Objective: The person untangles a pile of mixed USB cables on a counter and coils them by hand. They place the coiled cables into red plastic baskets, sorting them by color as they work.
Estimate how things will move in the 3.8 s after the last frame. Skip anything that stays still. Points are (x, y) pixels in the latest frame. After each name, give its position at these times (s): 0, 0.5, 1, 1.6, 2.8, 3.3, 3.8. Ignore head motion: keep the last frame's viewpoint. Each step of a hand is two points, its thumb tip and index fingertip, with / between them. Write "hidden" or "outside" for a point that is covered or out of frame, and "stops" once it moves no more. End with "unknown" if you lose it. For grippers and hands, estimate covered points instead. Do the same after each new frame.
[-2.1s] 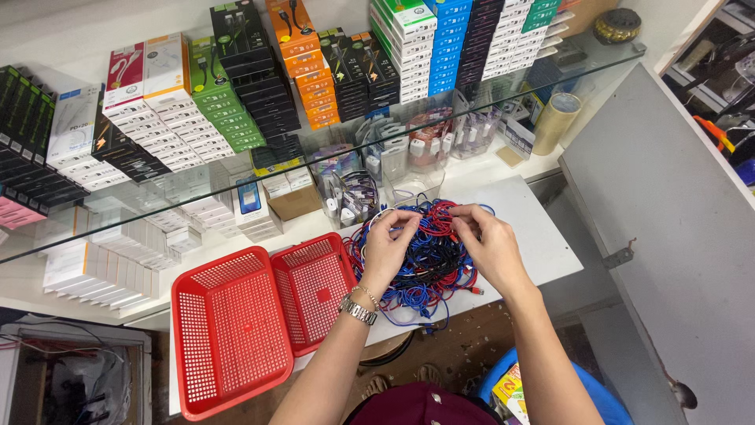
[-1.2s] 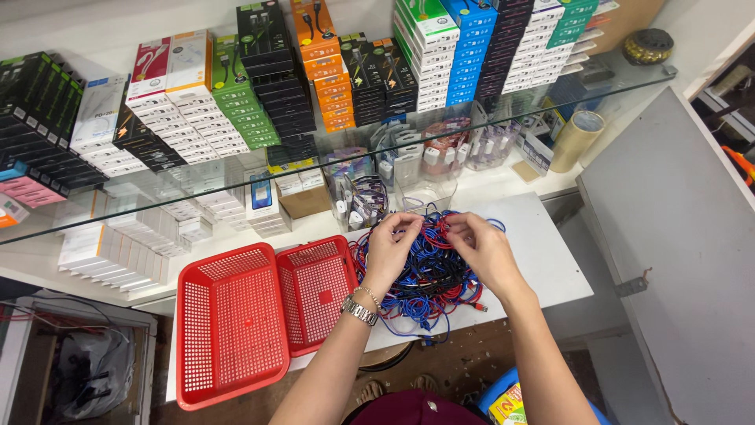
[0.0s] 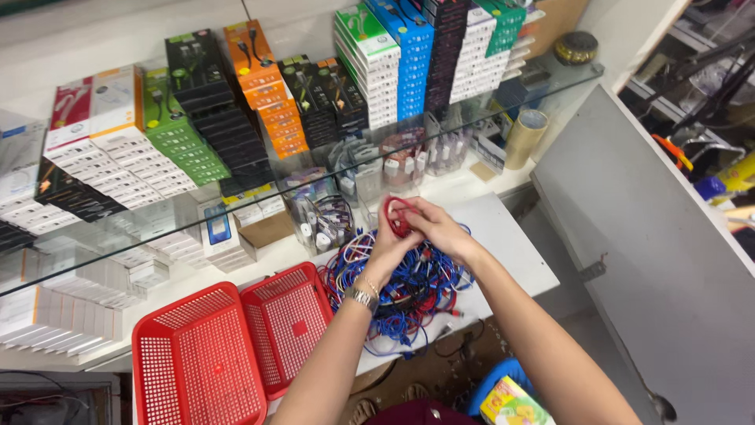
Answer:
red USB cable: (398, 217) (404, 234) (366, 246) (344, 242) (324, 245) (337, 256) (355, 261)
left hand: (421, 235)/(392, 197) (403, 237)/(403, 217) (367, 236)/(369, 226) (353, 242)/(348, 231) (318, 241)/(320, 239) (346, 260)/(323, 240) (356, 261)/(370, 268)
right hand: (408, 213)/(397, 204) (427, 226)/(423, 224) (385, 248)/(388, 245) (394, 269)/(394, 249) (402, 240)/(396, 244) (356, 238)/(353, 247) (349, 235)/(350, 244)

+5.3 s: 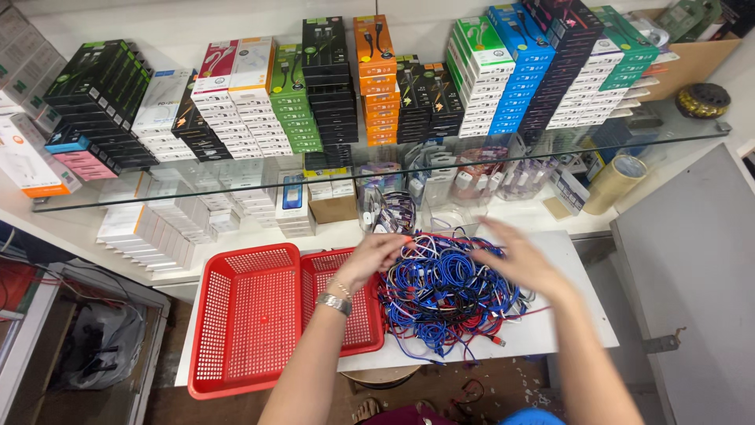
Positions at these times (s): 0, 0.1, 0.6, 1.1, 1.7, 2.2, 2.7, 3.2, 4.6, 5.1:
red USB cable: (408, 244) (430, 246) (418, 231) (464, 221) (459, 239) (437, 219) (437, 227) (445, 263) (419, 249) (436, 252)
left hand: (404, 239)/(414, 247) (415, 240)/(426, 250) (406, 205)/(418, 211) (433, 243)/(435, 268) (433, 251)/(432, 270) (448, 213)/(451, 216) (425, 209)/(437, 212) (447, 252)/(444, 268) (423, 243)/(428, 253) (434, 250)/(438, 255)
right hand: (474, 255)/(478, 224) (456, 254)/(451, 251) (427, 255)/(413, 268) (504, 200)/(495, 208) (491, 229)/(480, 238) (443, 272)/(430, 286) (448, 261)/(438, 264) (467, 240)/(461, 245) (428, 261)/(430, 255) (437, 257)/(435, 253)

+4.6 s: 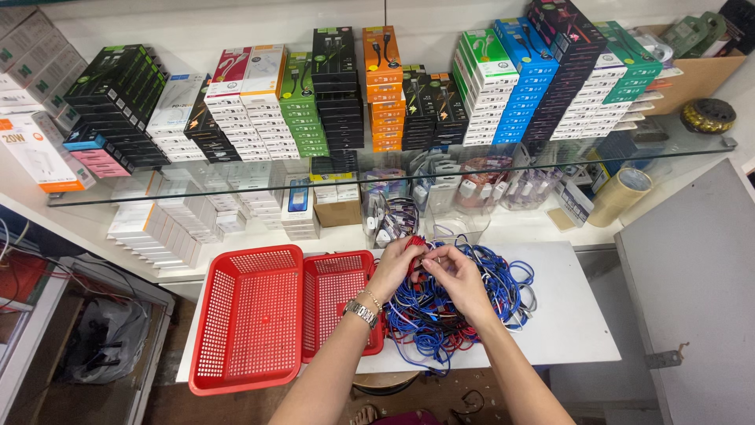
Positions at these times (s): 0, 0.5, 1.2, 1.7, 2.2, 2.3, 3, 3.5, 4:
red USB cable: (416, 251) (433, 254) (380, 254) (275, 270) (255, 278) (255, 280) (247, 286) stops
left hand: (420, 245)/(425, 255) (431, 252)/(434, 257) (382, 257)/(370, 241) (262, 278)/(261, 278) (241, 292)/(244, 286) (246, 291)/(248, 288) (262, 273)/(263, 275) (329, 248)/(332, 244) (406, 241)/(412, 238)
right hand: (425, 263)/(426, 257) (433, 259)/(432, 256) (387, 252)/(385, 243) (285, 261)/(284, 254) (268, 273)/(269, 270) (266, 275)/(269, 272) (265, 265)/(267, 261) (337, 244)/(333, 239) (428, 241)/(423, 235)

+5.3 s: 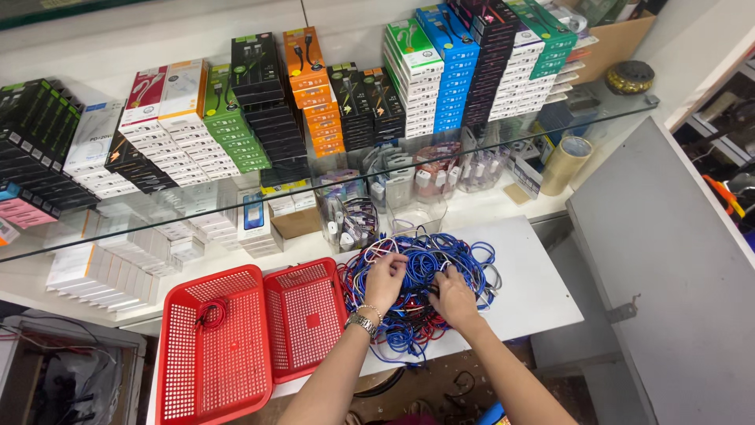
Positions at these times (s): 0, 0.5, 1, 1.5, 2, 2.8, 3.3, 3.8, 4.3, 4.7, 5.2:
black USB cable: (425, 295) (437, 258) (378, 256) (394, 246) (372, 240) (390, 267) (392, 231) (373, 246) (380, 244) (398, 274) (394, 228)
left hand: (403, 266)/(404, 261) (417, 265)/(422, 266) (368, 254)/(374, 254) (388, 255)/(389, 262) (357, 236)/(366, 235) (345, 236)/(337, 229) (372, 215)/(389, 221) (358, 226)/(370, 234) (379, 223)/(386, 227) (398, 253)/(399, 270) (368, 234)/(378, 240)
right hand: (428, 298)/(436, 282) (441, 250)/(437, 246) (489, 233)/(485, 231) (411, 247)/(405, 250) (391, 262)/(388, 258) (417, 264)/(408, 265) (416, 233)/(408, 232) (418, 265)/(413, 267) (387, 300)/(381, 303) (427, 268)/(424, 275) (406, 249)/(401, 255)

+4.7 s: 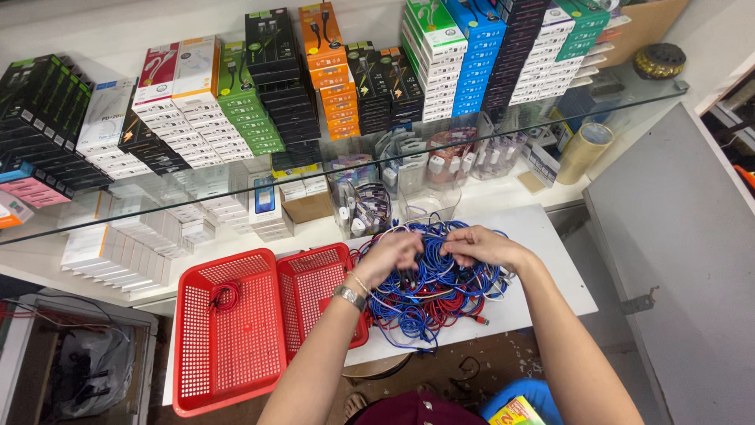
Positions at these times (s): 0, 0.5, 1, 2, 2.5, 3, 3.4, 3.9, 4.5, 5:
black USB cable: (414, 257) (410, 211) (381, 234) (431, 230) (408, 255) (389, 235) (409, 229) (441, 242) (437, 272) (425, 263)
left hand: (418, 235)/(418, 252) (387, 216)/(397, 222) (378, 227)/(384, 237) (436, 234)/(443, 245) (416, 225)/(416, 245) (377, 218)/(385, 229) (409, 209)/(416, 210) (438, 231)/(449, 235) (446, 252)/(452, 268) (435, 244)/(425, 255)
right hand: (447, 251)/(443, 258) (426, 231)/(420, 237) (404, 246)/(398, 240) (440, 269)/(438, 270) (480, 275)/(480, 246) (486, 240)/(475, 246) (428, 297)/(426, 312) (466, 250)/(455, 253) (477, 240)/(470, 247) (438, 262)/(432, 264)

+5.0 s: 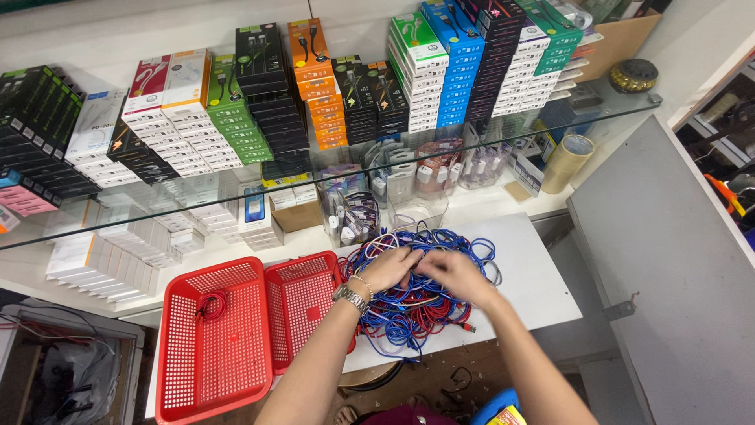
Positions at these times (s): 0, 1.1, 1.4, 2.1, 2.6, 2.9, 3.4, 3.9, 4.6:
black USB cable: (412, 270) (412, 241) (411, 260) (432, 250) (403, 255) (349, 262) (243, 294) (229, 294) (231, 325)
left hand: (421, 251)/(412, 263) (413, 232)/(420, 236) (412, 244)/(414, 258) (429, 257)/(425, 241) (395, 252)/(385, 242) (339, 265)/(335, 258) (227, 299)/(223, 298) (220, 305)/(218, 298) (225, 337)/(215, 333)
right hand: (423, 269)/(418, 271) (420, 249)/(420, 245) (420, 258)/(415, 235) (437, 247)/(440, 242) (416, 253)/(413, 249) (364, 258)/(359, 258) (259, 285)/(254, 288) (238, 284)/(235, 285) (240, 315)/(241, 311)

